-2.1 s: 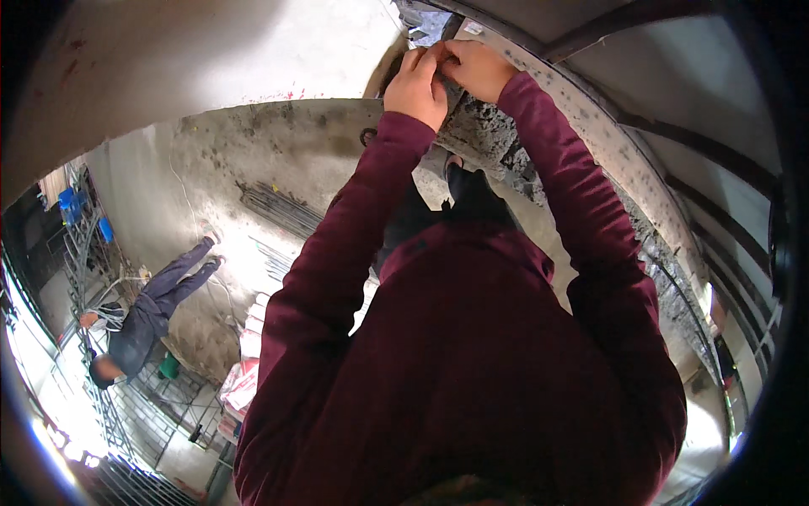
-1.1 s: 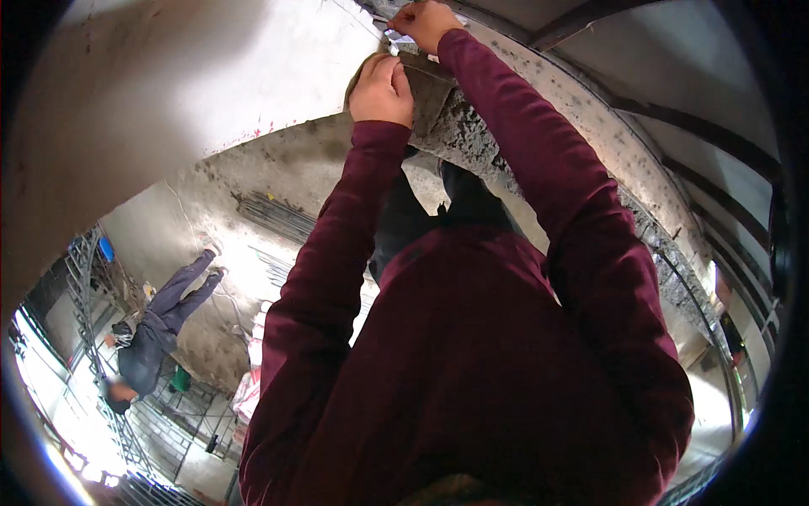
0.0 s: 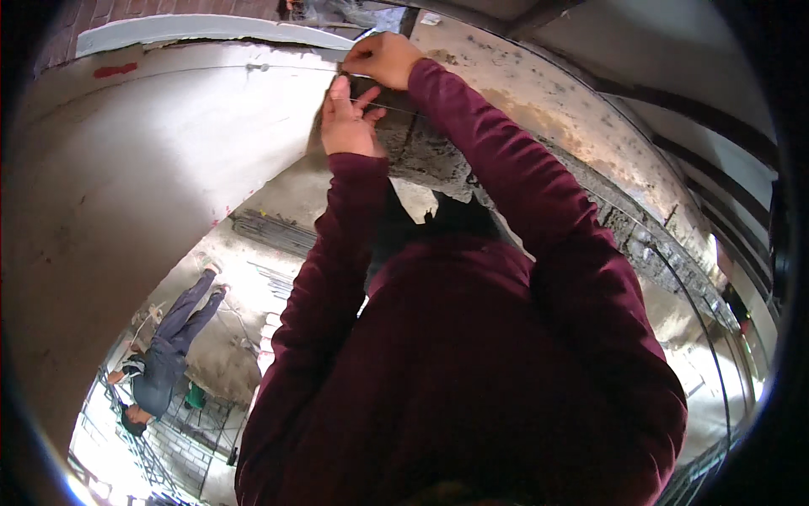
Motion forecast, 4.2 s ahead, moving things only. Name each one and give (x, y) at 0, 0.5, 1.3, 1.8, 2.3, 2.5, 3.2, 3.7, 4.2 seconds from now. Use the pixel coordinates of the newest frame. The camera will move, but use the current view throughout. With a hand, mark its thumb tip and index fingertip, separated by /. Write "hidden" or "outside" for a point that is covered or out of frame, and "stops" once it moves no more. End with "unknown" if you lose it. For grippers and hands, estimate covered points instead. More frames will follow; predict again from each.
left hand: (339, 88)/(342, 78) (332, 93)/(343, 81) (336, 100)/(337, 86) (346, 103)/(346, 92) (350, 102)/(351, 93) (352, 101)/(355, 93) (356, 106)/(356, 100) (360, 109)/(360, 102) (353, 108)/(354, 98)

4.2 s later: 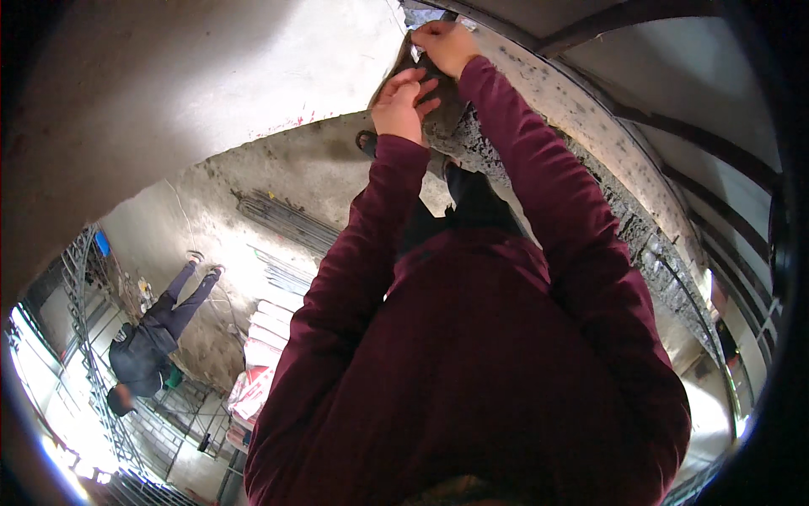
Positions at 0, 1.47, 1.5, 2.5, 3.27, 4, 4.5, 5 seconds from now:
left hand: (412, 79)/(412, 71) (417, 86)/(423, 88) (418, 94)/(422, 94) (390, 286)/(382, 285) (498, 339)/(497, 339) (477, 329)/(475, 328) (466, 346)/(466, 344) (489, 338)/(493, 339)
right hand: (412, 37)/(418, 38) (409, 49)/(419, 43) (410, 50)/(420, 44) (410, 15)/(411, 8) outside outside outside outside

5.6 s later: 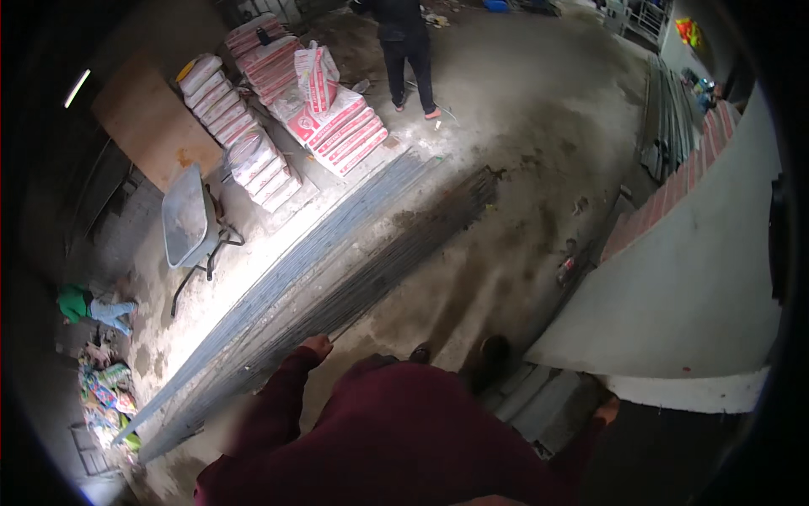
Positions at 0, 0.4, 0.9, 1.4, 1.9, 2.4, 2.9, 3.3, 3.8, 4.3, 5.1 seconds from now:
left hand: (331, 346)/(326, 345) (331, 345)/(327, 345) (316, 354)/(311, 353) (347, 333)/(344, 328) (523, 354)/(528, 348) (577, 411)/(584, 405) (608, 404)/(605, 400) (608, 401)/(604, 405) (602, 394)/(599, 394) (602, 393)/(598, 397) (584, 399)/(586, 398)
right hand: (611, 398)/(613, 399) (617, 398)/(618, 400) (616, 401)/(619, 401) (613, 402)/(611, 407) (594, 416)/(598, 417) (606, 404)/(605, 405) (616, 403)/(618, 405) (610, 403)/(608, 404) (612, 400)/(610, 401) (611, 396)/(610, 400) (603, 413)/(601, 415)

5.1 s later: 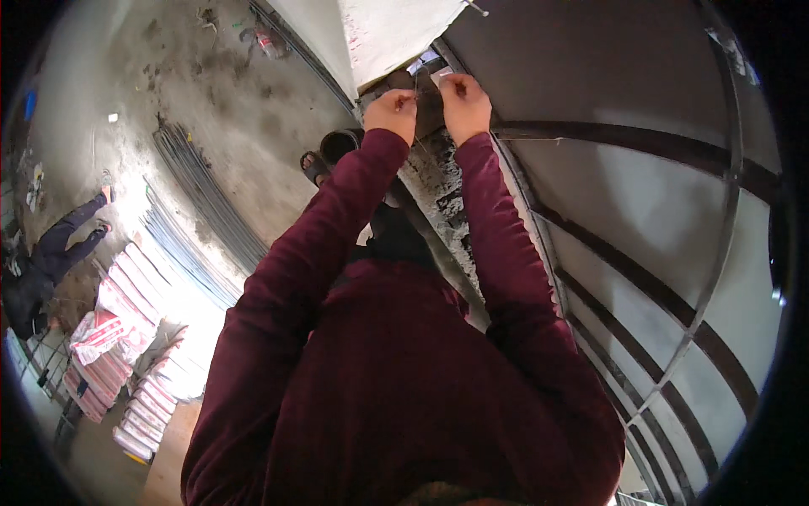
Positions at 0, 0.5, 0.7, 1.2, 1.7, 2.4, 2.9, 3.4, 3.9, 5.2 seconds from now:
thin nylon string line: (427, 89) (429, 109) (415, 113) (391, 114) hidden hidden (418, 60) (420, 57) hidden hidden
left hand: (408, 103)/(410, 95) (420, 142)/(418, 133) (393, 153)/(394, 143) (361, 157)/(363, 150) (288, 111)/(282, 82) unknown
right hand: (444, 81)/(449, 81) (429, 62)/(431, 63) (432, 52)/(433, 50) (428, 72)/(426, 68) (436, 66)/(432, 62) (431, 62)/(424, 56) (429, 72)/(428, 71) (434, 69)/(429, 65) (416, 87)/(420, 88) (429, 59)/(434, 50)

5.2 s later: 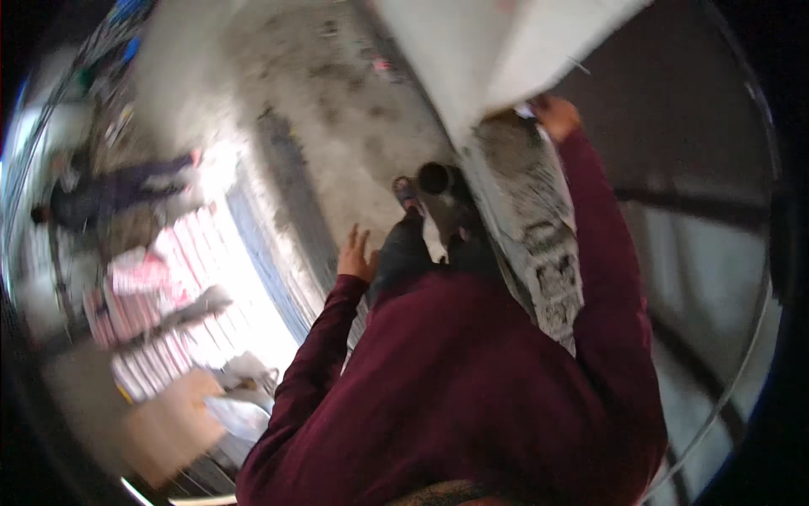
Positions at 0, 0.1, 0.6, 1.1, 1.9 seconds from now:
left hand: (374, 252)/(367, 230) (369, 261)/(359, 243) (370, 273)/(356, 264) (368, 284)/(359, 277) (536, 130)/(524, 111)
right hand: (535, 109)/(539, 103) (540, 109)/(543, 104) (575, 92)/(569, 95) (613, 90)/(603, 84) (591, 93)/(582, 89)

